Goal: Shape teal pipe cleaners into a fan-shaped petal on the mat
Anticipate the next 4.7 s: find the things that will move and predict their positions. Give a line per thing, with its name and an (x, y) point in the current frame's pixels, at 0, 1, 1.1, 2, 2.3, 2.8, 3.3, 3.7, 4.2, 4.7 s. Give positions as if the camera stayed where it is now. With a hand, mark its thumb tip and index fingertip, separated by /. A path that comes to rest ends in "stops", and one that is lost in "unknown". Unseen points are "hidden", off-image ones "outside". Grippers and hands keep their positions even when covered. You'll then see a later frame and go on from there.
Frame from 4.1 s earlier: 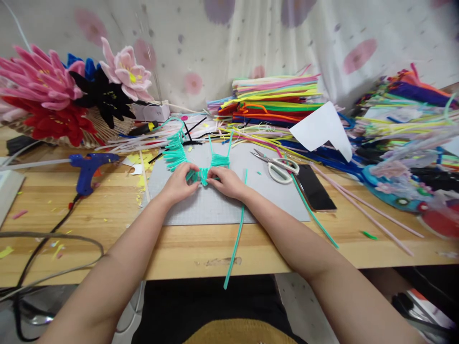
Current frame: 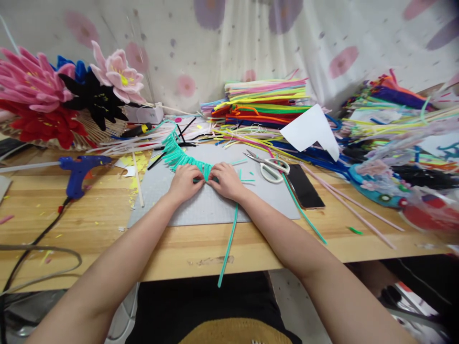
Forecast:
left hand: (204, 180)/(202, 181) (200, 182)/(201, 184) (200, 181)/(201, 183) (194, 183)/(194, 182) (192, 184)/(189, 187) (186, 181)/(186, 181) (195, 176)/(196, 176) (189, 171)/(189, 171) (211, 174)/(211, 172) (210, 180)/(210, 179)
right hand: (207, 182)/(209, 182) (204, 184)/(209, 182) (204, 182)/(209, 181) (200, 184)/(202, 181) (201, 184)/(204, 182) (206, 184)/(208, 175) (203, 179)/(196, 171) (209, 177)/(207, 177) (221, 157)/(222, 158) (222, 166)/(224, 171)

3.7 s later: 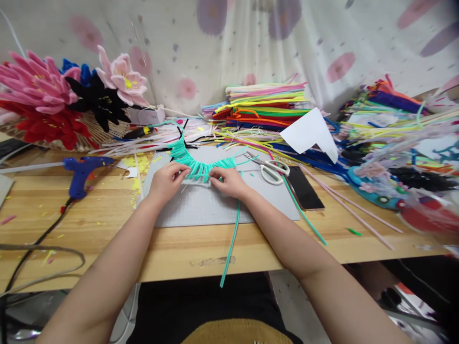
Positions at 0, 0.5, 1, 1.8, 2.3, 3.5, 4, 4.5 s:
left hand: (191, 172)/(191, 172) (212, 175)/(212, 173) (212, 181)/(211, 180) (202, 178)/(204, 177) (205, 175)/(208, 170) (203, 178)/(205, 177) (195, 182)/(200, 173) (201, 184)/(201, 176)
right hand: (210, 178)/(208, 179) (222, 159)/(223, 159) (223, 167)/(225, 172) (223, 172)/(224, 174) (217, 172)/(217, 173) (214, 174)/(213, 176) (213, 173)/(212, 176) (209, 174)/(208, 176)

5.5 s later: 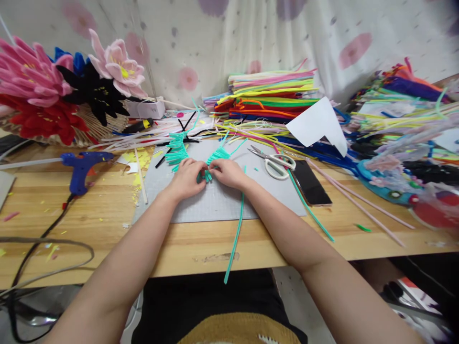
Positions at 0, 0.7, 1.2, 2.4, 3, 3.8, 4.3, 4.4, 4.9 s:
left hand: (203, 180)/(207, 173) (200, 174)/(200, 166) (197, 173)/(194, 165) (203, 181)/(198, 182) (200, 179)/(201, 177) (199, 179)/(195, 180) (200, 180)/(195, 181) (198, 178)/(196, 180) (196, 176)/(196, 178)
right hand: (211, 171)/(209, 172) (203, 179)/(203, 173) (207, 173)/(205, 174) (206, 178)/(208, 179) (204, 176)/(207, 176) (202, 178)/(204, 177) (202, 179)/(203, 179) (202, 178)/(203, 178) (198, 181)/(200, 174)

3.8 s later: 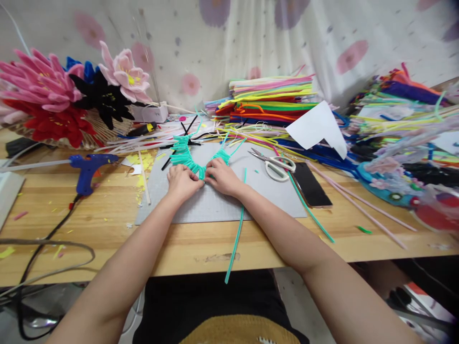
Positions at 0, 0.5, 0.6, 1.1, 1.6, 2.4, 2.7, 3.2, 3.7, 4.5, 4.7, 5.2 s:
left hand: (201, 181)/(197, 182) (202, 182)/(197, 183) (200, 180)/(197, 181) (197, 178)/(198, 179) (188, 182)/(184, 183) (201, 178)/(204, 179) (194, 179)/(197, 179) (193, 177)/(192, 177) (204, 182)/(201, 175) (207, 172)/(202, 175) (204, 176)/(198, 178) (200, 182)/(199, 185)
right hand: (204, 180)/(205, 179) (204, 180)/(205, 181) (203, 180)/(204, 180) (200, 182)/(202, 176) (202, 180)/(202, 176) (207, 179)/(206, 174) (210, 176)/(209, 172) (211, 179)/(210, 163) (213, 177)/(213, 171) (218, 180)/(221, 184) (223, 177)/(228, 179) (211, 177)/(208, 167)

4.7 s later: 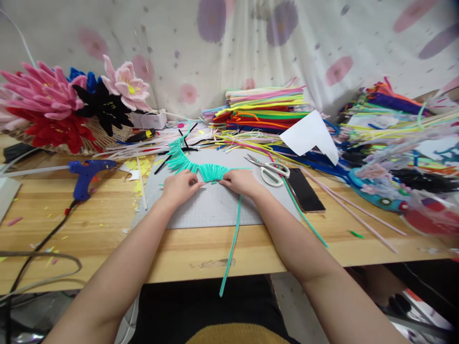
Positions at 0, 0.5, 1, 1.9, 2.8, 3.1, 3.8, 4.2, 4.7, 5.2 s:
left hand: (201, 181)/(195, 184) (197, 187)/(196, 190) (189, 182)/(186, 187) (207, 178)/(206, 175) (210, 182)/(211, 174) (211, 186)/(212, 180) (208, 186)/(207, 183) (212, 183)/(206, 182) (208, 183)/(207, 182) (214, 179)/(207, 182)
right hand: (220, 182)/(225, 184) (207, 182)/(205, 173) (206, 185)/(202, 186) (216, 163)/(220, 167) (222, 166)/(220, 167) (221, 167)/(221, 169) (216, 177)/(214, 178) (215, 168)/(215, 168) (209, 175)/(210, 173) (212, 175)/(211, 174)

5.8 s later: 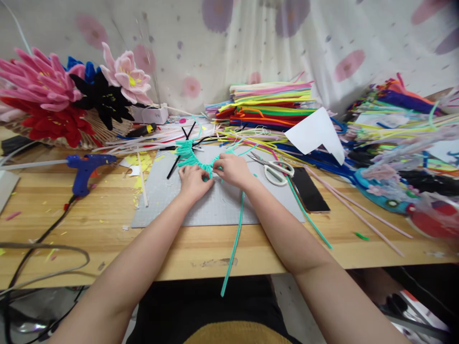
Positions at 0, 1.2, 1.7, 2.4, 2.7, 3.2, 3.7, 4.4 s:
left hand: (214, 179)/(209, 180) (204, 181)/(203, 175) (204, 180)/(200, 170) (200, 180)/(197, 169) (201, 180)/(202, 173) (193, 175)/(196, 175) (197, 178)/(198, 177) (199, 178)/(200, 177)
right hand: (215, 169)/(215, 171) (211, 175)/(209, 175) (206, 177)/(206, 178) (207, 176)/(207, 177) (208, 176)/(208, 178) (207, 176)/(207, 177) stops

